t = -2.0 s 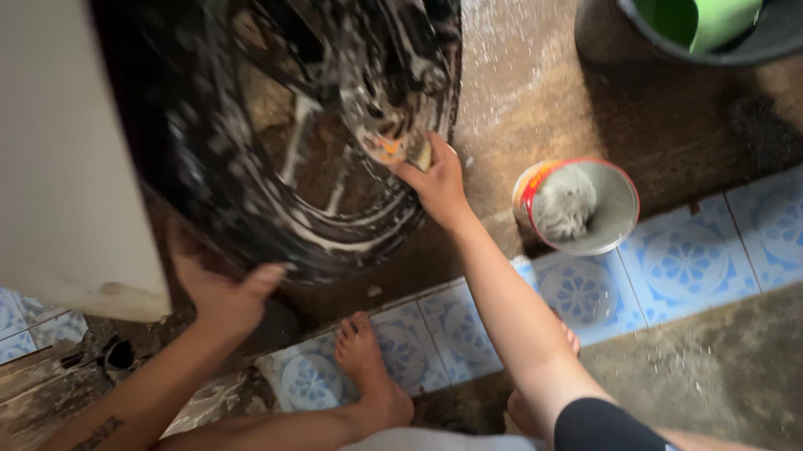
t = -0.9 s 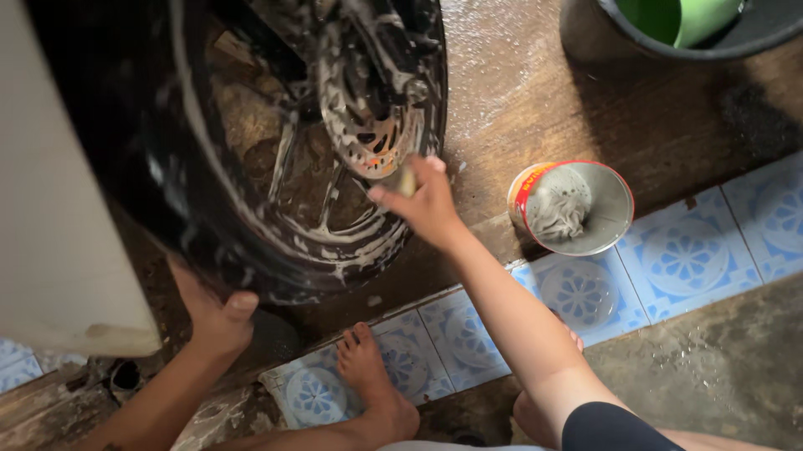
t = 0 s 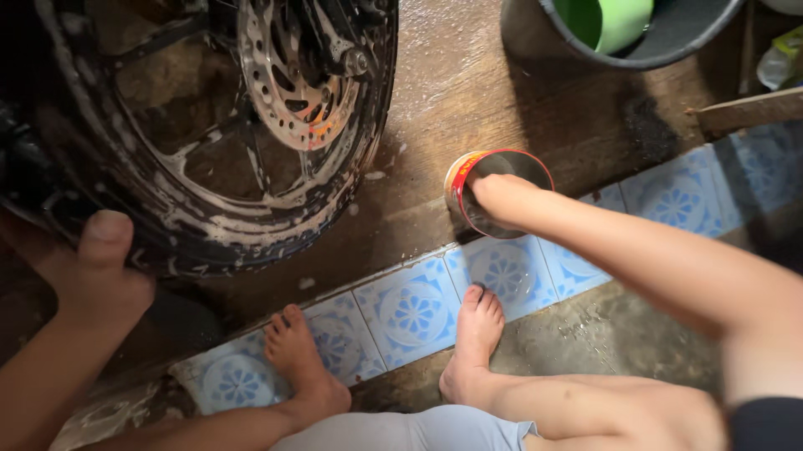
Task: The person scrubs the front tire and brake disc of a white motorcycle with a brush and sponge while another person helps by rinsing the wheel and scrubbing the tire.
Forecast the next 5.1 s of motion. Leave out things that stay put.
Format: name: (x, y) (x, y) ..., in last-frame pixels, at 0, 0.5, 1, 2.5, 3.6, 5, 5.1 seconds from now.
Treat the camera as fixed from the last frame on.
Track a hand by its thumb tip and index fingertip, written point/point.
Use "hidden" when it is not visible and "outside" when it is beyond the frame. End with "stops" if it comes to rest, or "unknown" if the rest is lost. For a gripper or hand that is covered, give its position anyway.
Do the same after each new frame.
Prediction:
black motorcycle front wheel: (194, 106) (206, 98) (206, 89) (198, 96) (214, 86) stops
small scrub brush: hidden hidden hidden (465, 112) (361, 143) (353, 155) (349, 156)
left hand: (153, 212)/(58, 170) (162, 230)/(50, 196) (178, 239)/(67, 193) (172, 247)/(73, 188) (180, 233)/(97, 189) (228, 264)/(195, 218) (230, 264)/(203, 218)
right hand: (492, 206)/(493, 195) (496, 206)/(493, 197) (488, 196)/(478, 188) (454, 130)/(446, 106) (345, 165)/(352, 124) (333, 166)/(343, 140) (333, 168)/(343, 139)

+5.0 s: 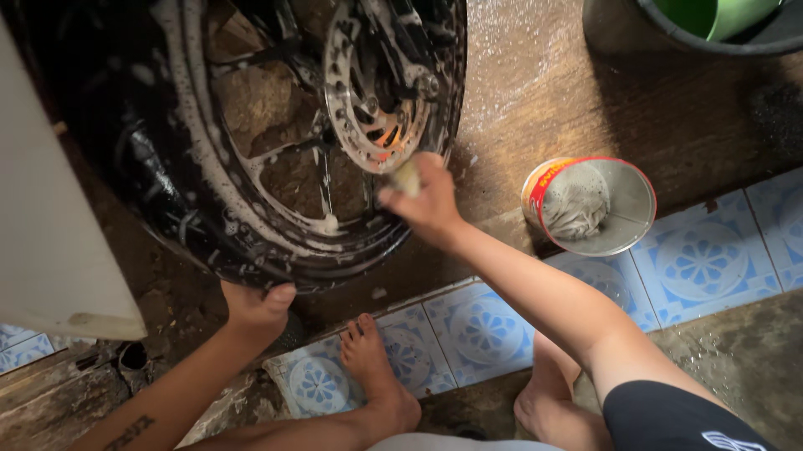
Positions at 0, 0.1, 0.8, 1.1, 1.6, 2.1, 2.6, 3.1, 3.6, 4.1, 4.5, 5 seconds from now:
black motorcycle front wheel: (276, 119) (277, 119) (278, 122) (279, 123) (275, 121) (275, 120) (278, 122) (279, 118) (292, 129) (277, 120) (278, 121) (284, 123)
small scrub brush: (404, 178) (400, 180) (424, 150) (422, 150) (412, 162) (419, 139) (413, 165) (419, 154) (430, 148) (413, 168) (417, 152) (409, 175)
left hand: (287, 287)/(260, 242) (288, 288)/(266, 243) (279, 284)/(256, 238) (278, 285)/(258, 237) (278, 287)/(252, 235) (275, 280)/(249, 232) (253, 272)/(211, 216) (304, 283)/(272, 234) (313, 294)/(271, 237) (301, 292)/(271, 247) (305, 293)/(284, 245) (300, 283)/(282, 240)
right hand: (385, 190)/(394, 163) (385, 192)/(394, 163) (395, 169)/(407, 154) (397, 170)/(407, 154) (388, 183)/(405, 142) (393, 157)/(421, 132) (394, 176)/(415, 158) (401, 171)/(425, 152) (403, 166)/(423, 146) (393, 179)/(413, 157) (389, 171)/(406, 147) (386, 190)/(407, 170)

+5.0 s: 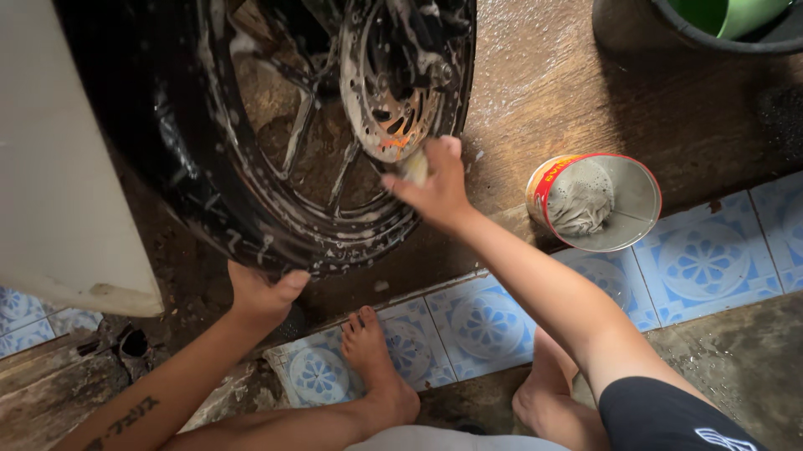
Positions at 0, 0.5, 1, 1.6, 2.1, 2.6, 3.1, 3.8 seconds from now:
black motorcycle front wheel: (289, 113) (277, 107) (281, 114) (271, 111) (270, 116) (284, 115) (269, 115) (271, 129)
small scrub brush: (413, 167) (412, 163) (444, 119) (418, 143) (429, 129) (430, 144) (446, 106) (428, 134)
left hand: (304, 273)/(285, 231) (310, 275)/(289, 234) (270, 266)/(242, 226) (267, 270)/(226, 223) (274, 271)/(231, 218) (253, 262)/(186, 203) (255, 253)/(192, 200) (276, 275)/(230, 230)
right hand: (390, 182)/(411, 162) (387, 172)/(413, 156) (423, 132)/(429, 129) (399, 156)/(410, 123) (406, 141)/(419, 115) (414, 152)/(437, 133) (427, 116)/(447, 92) (419, 169)/(438, 117)

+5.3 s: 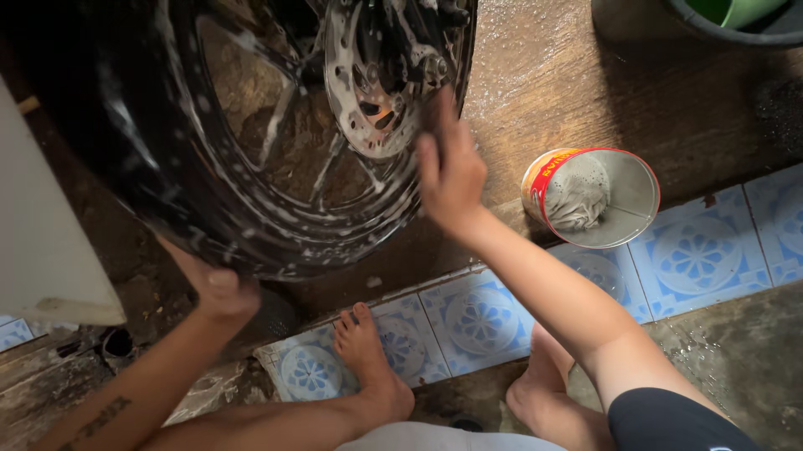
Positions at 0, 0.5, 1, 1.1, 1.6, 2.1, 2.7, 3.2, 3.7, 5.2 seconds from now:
black motorcycle front wheel: (270, 113) (255, 113) (262, 112) (261, 109) (276, 117) (275, 104) (271, 106) (266, 102) (261, 89) (227, 67)
small scrub brush: (430, 118) (416, 137) (425, 134) (430, 116) (433, 118) (403, 139) (423, 119) (395, 141) (409, 113) (559, 188)
green plastic water dipper: (734, 13) (734, 13) (734, 13) (734, 13) (734, 13) (734, 13) (734, 13) (734, 13) (734, 13) outside
left hand: (261, 268)/(233, 235) (281, 270)/(264, 241) (302, 284)/(300, 262) (315, 290)/(316, 270) (347, 283)/(343, 255) (343, 279)/(338, 259) (348, 282)/(343, 253) (345, 278)/(345, 258) (346, 278)/(343, 254) (378, 343)/(384, 291)
right hand: (417, 147)/(435, 98) (406, 160)/(423, 111) (415, 156)/(434, 105) (417, 149)/(441, 101) (423, 144)/(442, 95) (407, 156)/(424, 108) (416, 147)/(434, 95) (406, 155)/(420, 104) (408, 136)/(429, 82) outside

